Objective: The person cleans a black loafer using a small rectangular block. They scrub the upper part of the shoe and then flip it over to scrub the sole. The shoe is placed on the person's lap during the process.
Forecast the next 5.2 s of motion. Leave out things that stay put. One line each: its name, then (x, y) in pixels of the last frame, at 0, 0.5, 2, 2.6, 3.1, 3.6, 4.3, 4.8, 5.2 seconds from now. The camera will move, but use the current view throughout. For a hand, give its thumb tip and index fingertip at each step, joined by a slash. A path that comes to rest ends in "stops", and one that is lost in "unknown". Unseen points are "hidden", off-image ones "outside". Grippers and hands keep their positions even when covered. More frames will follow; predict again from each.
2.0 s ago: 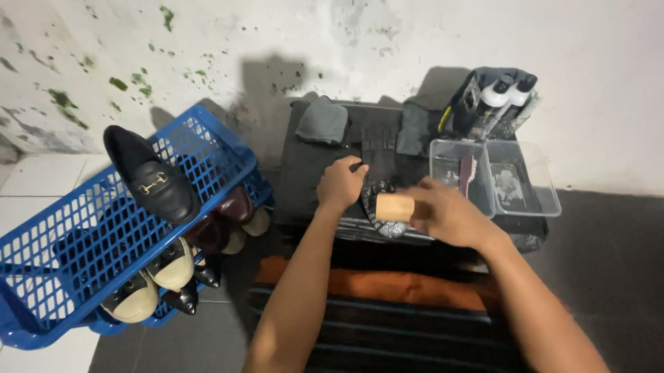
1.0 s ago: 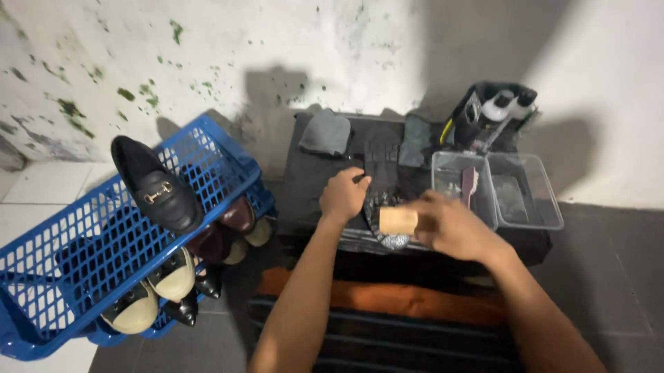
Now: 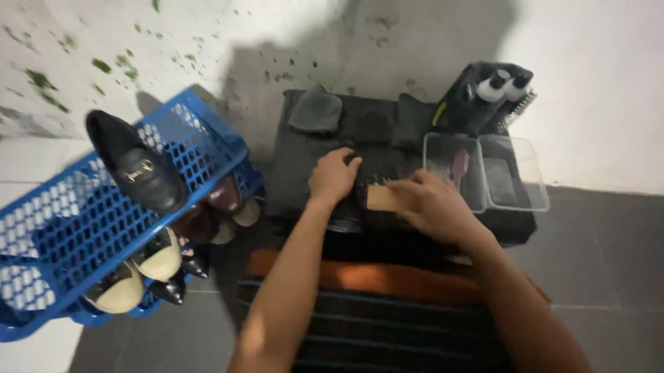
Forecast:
wooden shoe brush: (388, 198) (398, 186) (391, 199) stops
right hand: (401, 217)/(390, 187) (411, 207)/(405, 179) (404, 215)/(390, 187) (406, 213)/(391, 186) (406, 215)/(391, 189) (407, 214)/(392, 185) stops

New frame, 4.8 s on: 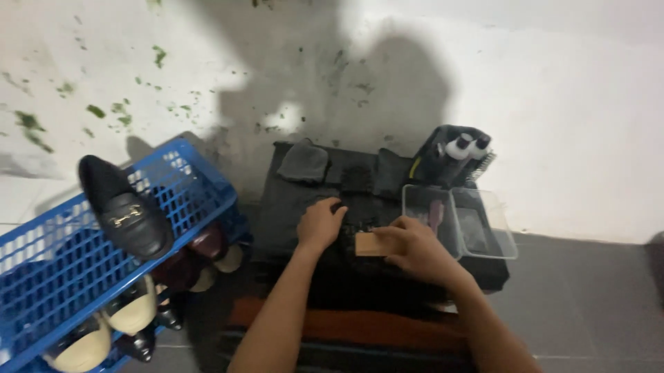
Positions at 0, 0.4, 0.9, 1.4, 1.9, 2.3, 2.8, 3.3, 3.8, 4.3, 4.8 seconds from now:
wooden shoe brush: (373, 243) (375, 241) (371, 247) (373, 243) (378, 238) (376, 251) (379, 233) (373, 255) (379, 228) (371, 251) (378, 233)
right hand: (388, 260)/(375, 232) (388, 260)/(377, 230) (383, 262)/(375, 236) (388, 260)/(375, 234) (389, 254)/(384, 228) (386, 266)/(378, 243) (392, 252)/(390, 229) (386, 270)/(374, 244) (389, 251)/(384, 219) (382, 270)/(374, 239) (392, 254)/(386, 223)

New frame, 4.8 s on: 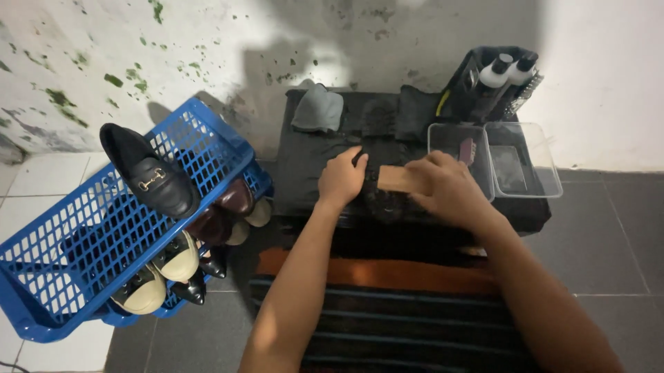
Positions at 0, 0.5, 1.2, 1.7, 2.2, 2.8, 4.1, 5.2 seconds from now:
wooden shoe brush: (398, 179) (396, 192) (401, 179) (399, 198) (404, 177) (406, 177) (400, 184) (399, 187)
right hand: (414, 200)/(407, 168) (406, 213)/(401, 184) (412, 203)/(409, 173) (411, 216)/(402, 190) (418, 199)/(412, 171) (419, 196)/(413, 169) (413, 206)/(405, 178) (413, 208)/(404, 180)

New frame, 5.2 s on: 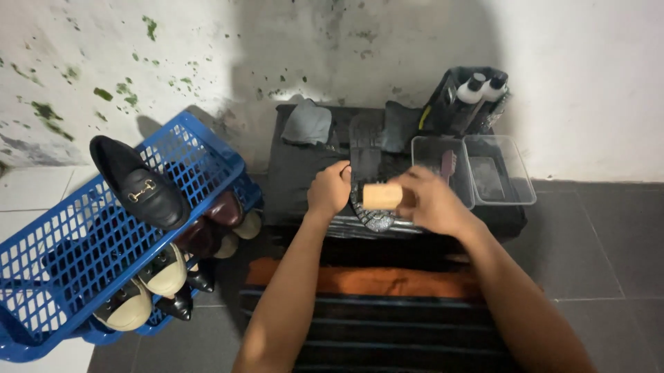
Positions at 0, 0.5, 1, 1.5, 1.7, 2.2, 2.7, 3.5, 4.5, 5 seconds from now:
wooden shoe brush: (385, 196) (384, 196) (387, 192) (386, 202) (387, 188) (382, 209) (385, 188) (386, 202) (397, 198) (398, 186)
right hand: (399, 215)/(390, 189) (396, 214)/(389, 186) (401, 212)/(392, 182) (399, 218)/(391, 194) (402, 207)/(395, 180) (395, 223)/(386, 201) (398, 206)/(391, 181) (395, 217)/(387, 195) (405, 214)/(399, 190) (409, 204)/(403, 181)

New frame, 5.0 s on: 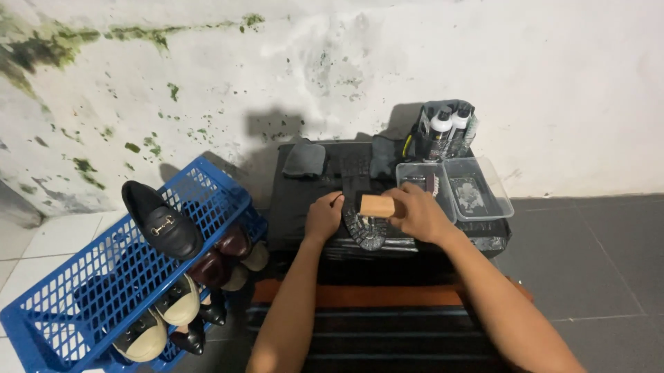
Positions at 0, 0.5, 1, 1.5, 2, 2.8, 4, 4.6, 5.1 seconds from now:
wooden shoe brush: (381, 206) (377, 221) (383, 204) (377, 226) (382, 202) (371, 205) (366, 226) (370, 207) (364, 225)
right hand: (392, 221)/(385, 202) (386, 234)/(378, 214) (394, 218)/(387, 196) (386, 238)/(377, 218) (393, 221)/(389, 197) (384, 223)/(377, 199) (376, 240)/(368, 217) (381, 223)/(375, 199) (375, 240)/(365, 217)

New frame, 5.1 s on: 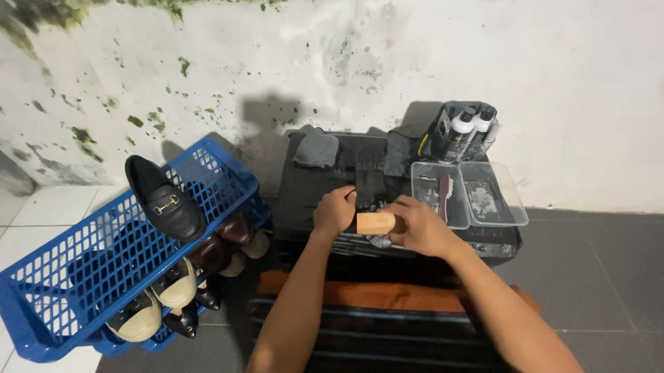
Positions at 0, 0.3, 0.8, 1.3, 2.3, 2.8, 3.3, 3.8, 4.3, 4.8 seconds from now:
wooden shoe brush: (379, 223) (381, 216) (379, 221) (386, 206) (380, 216) (382, 212) (379, 217) (382, 206) (378, 223) (384, 205)
right hand: (389, 239)/(381, 214) (392, 232)/(384, 208) (392, 236)/(383, 213) (398, 223)/(391, 200) (394, 232)/(386, 209) (395, 230)/(391, 206) (392, 235)/(386, 208) (394, 225)/(388, 199) (388, 238)/(380, 214) (397, 223)/(391, 199)

